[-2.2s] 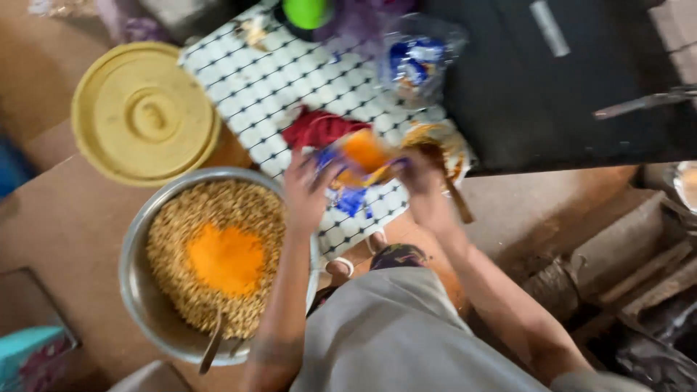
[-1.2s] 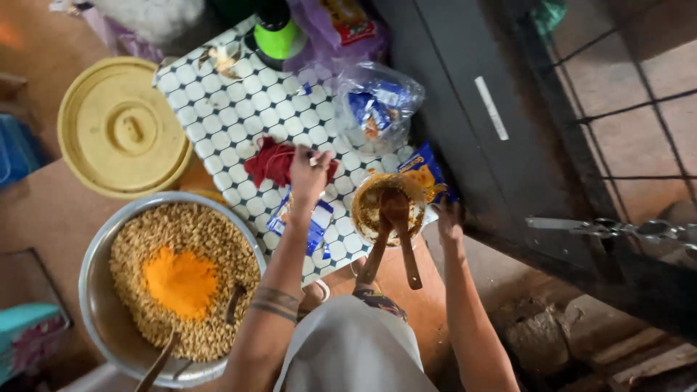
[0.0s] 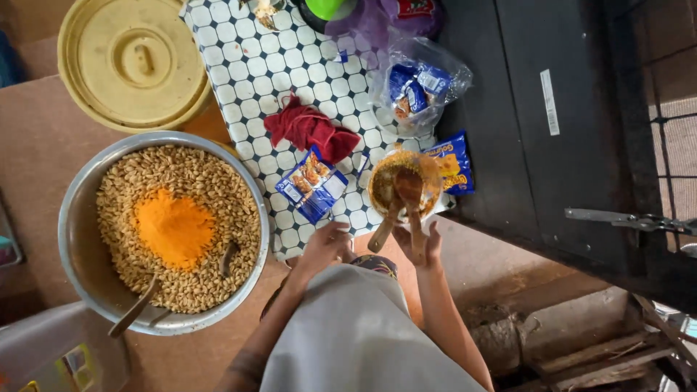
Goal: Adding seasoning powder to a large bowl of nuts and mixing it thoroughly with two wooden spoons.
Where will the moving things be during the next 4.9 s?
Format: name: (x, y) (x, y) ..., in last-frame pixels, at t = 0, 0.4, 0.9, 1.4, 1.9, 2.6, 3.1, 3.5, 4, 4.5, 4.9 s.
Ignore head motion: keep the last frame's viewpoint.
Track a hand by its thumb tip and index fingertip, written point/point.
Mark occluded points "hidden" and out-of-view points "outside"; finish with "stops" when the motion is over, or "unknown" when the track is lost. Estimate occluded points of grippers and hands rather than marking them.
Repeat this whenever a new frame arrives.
wooden spoon: (135, 307) (135, 307) (135, 307) (127, 306) (69, 276) (32, 292) (51, 267) (81, 271) (100, 281) (53, 281) (60, 276)
wooden spoon: (228, 259) (228, 259) (228, 259) (232, 257) (229, 223) (228, 223) (211, 217) (216, 226) (224, 243) (239, 222) (227, 222)
left hand: (345, 236)/(347, 225) (337, 241)/(340, 230) (318, 286)/(309, 255) (156, 309)/(160, 311) (100, 295)/(104, 303) (73, 312)/(77, 323) (95, 280)/(96, 290) (113, 284)/(116, 291) (121, 302)/(126, 305) (82, 300)/(84, 312) (90, 287)/(88, 298)
right hand: (409, 220)/(388, 214) (452, 205)/(424, 200) (335, 269)/(319, 269) (229, 275)/(242, 277) (227, 248)/(241, 239) (228, 244)/(241, 238) (210, 232)/(226, 226) (215, 238)/(227, 234) (221, 257)/(235, 254) (235, 238)/(253, 234) (225, 237)/(239, 233)

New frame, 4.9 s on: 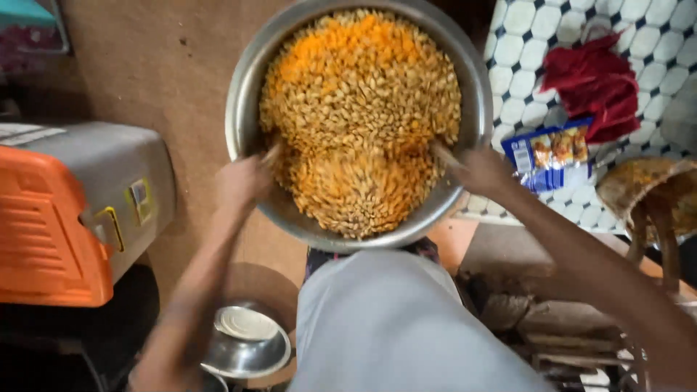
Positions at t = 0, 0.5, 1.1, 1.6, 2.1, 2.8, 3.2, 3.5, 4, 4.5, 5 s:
wooden spoon: (271, 156) (310, 149) (269, 135) (302, 128) (305, 144) (311, 118) (313, 100) (309, 70) (341, 79) (314, 174) (290, 167)
wooden spoon: (445, 156) (412, 152) (470, 141) (417, 138) (422, 155) (412, 128) (409, 117) (446, 100) (420, 99) (416, 183) (434, 182)
left hand: (275, 170)/(264, 179) (313, 160)/(307, 163) (270, 159)/(259, 164) (301, 147)/(297, 149) (302, 162)/(295, 158) (302, 136)/(296, 135) (305, 124)/(294, 120) (280, 88)/(277, 100) (300, 93)/(291, 109) (308, 182)/(301, 189) (272, 194)/(270, 192)
right hand: (452, 180)/(462, 178) (413, 168)/(425, 172) (468, 172)/(481, 177) (423, 157)/(418, 144) (427, 159)/(433, 154) (423, 149)/(429, 151) (439, 145)/(454, 145) (455, 119)/(466, 121) (432, 113)/(420, 91) (418, 200)/(429, 201) (454, 211)/(464, 209)

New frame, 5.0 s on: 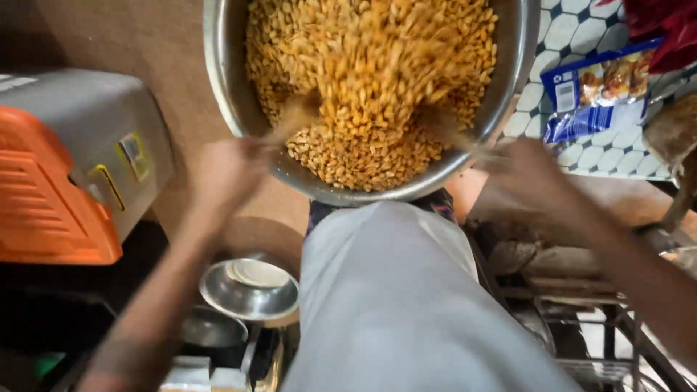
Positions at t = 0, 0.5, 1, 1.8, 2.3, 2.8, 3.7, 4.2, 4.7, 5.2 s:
wooden spoon: (288, 124) (247, 96) (276, 65) (284, 37) (321, 42) (303, 56) (320, 5) (255, 70) (267, 135) (330, 164)
wooden spoon: (453, 135) (487, 120) (446, 87) (452, 75) (428, 69) (453, 100) (480, 76) (501, 127) (465, 132) (431, 157)
left hand: (269, 156)/(267, 155) (245, 116)/(247, 118) (273, 97)/(272, 102) (279, 57)/(285, 41) (306, 48)/(300, 65) (270, 63)/(257, 75) (277, 28)/(262, 41) (239, 112)/(230, 131) (260, 155)/(253, 161) (328, 172)/(322, 177)
right hand: (477, 167)/(488, 164) (490, 141)/(498, 148) (457, 131)/(463, 125) (460, 105)/(457, 91) (432, 80)/(440, 82) (468, 115)/(463, 106) (499, 98)/(488, 70) (508, 169)/(526, 175) (483, 170)/(491, 169) (432, 173)/(440, 172)

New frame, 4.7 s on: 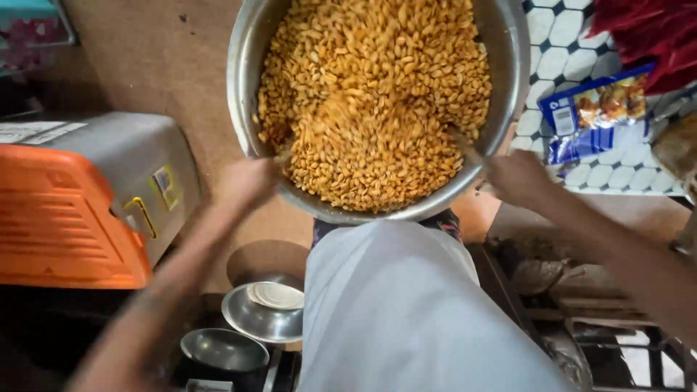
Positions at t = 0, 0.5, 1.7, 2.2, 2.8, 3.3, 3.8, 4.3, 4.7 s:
wooden spoon: (281, 159) (340, 183) (264, 145) (294, 160) (340, 162) (326, 167) (272, 148) (276, 116) (267, 105)
wooden spoon: (468, 150) (436, 175) (499, 132) (471, 145) (447, 152) (466, 157) (495, 133) (488, 112) (488, 99)
left hand: (274, 177)/(268, 182) (338, 191)/(333, 196) (272, 174)/(268, 169) (289, 189)/(285, 190) (335, 185)/(329, 196) (318, 194)/(318, 198) (287, 168)/(277, 174) (282, 134)/(272, 143) (273, 127)/(264, 138)
right hand: (487, 187)/(496, 185) (437, 191)/(446, 189) (510, 175)/(514, 170) (493, 187)/(496, 180) (451, 193)/(456, 188) (486, 190)/(492, 187) (495, 170)/(508, 171) (483, 136)/(501, 128) (494, 131)/(500, 130)

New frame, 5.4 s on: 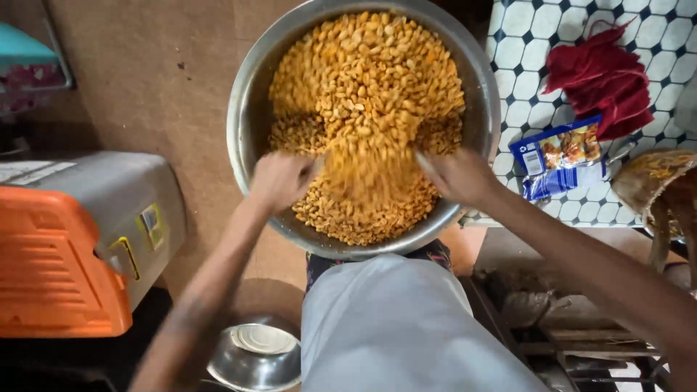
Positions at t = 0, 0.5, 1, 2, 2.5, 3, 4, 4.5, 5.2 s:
wooden spoon: (314, 166) (314, 162) (290, 132) (312, 54) (336, 53) (273, 158) (307, 100) (326, 99) (339, 95)
wooden spoon: (427, 166) (443, 176) (458, 144) (451, 83) (425, 72) (458, 168) (435, 111) (418, 110) (448, 81)
left hand: (311, 171)/(308, 170) (293, 170)/(285, 174) (263, 137)/(289, 138) (287, 72)/(276, 82) (305, 97)/(302, 102) (274, 174)/(263, 178) (288, 115)/(304, 120) (312, 106)/(310, 114) (294, 85)/(299, 95)
right hand: (428, 175)/(436, 172) (453, 183)/(461, 189) (477, 165)/(470, 164) (457, 96)/(475, 111) (449, 120)/(463, 117) (457, 186)/(462, 176) (430, 98)/(446, 132) (424, 121)/(419, 116) (466, 104)/(454, 87)

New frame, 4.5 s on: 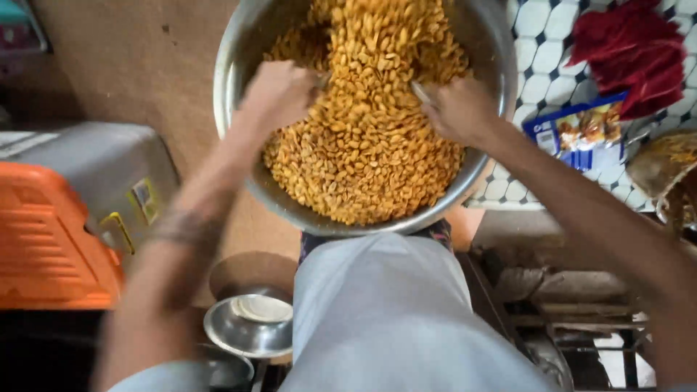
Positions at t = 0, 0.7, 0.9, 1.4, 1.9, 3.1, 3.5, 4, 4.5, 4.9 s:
wooden spoon: (321, 82) (335, 77) (339, 76) (338, 121) (304, 166) (322, 216) (330, 213) (330, 179) (262, 194) (318, 195)
wooden spoon: (421, 94) (455, 61) (431, 99) (426, 137) (420, 174) (422, 211) (421, 205) (432, 182) (474, 190) (418, 184)
left hand: (306, 89)/(305, 98) (286, 66)/(292, 77) (301, 88)/(296, 99) (305, 126)/(329, 123) (307, 177)/(302, 183) (323, 232)/(320, 235) (344, 212)/(339, 224) (322, 211)/(322, 208) (263, 228)/(255, 221) (310, 207)/(307, 211)
right hand: (428, 106)/(422, 100) (474, 87)/(461, 67) (450, 124)/(461, 127) (446, 155)/(462, 167) (418, 180)/(424, 181) (422, 227)/(428, 221) (432, 236)/(445, 231) (454, 226)/(462, 215) (487, 222)/(492, 211) (429, 207)/(438, 200)

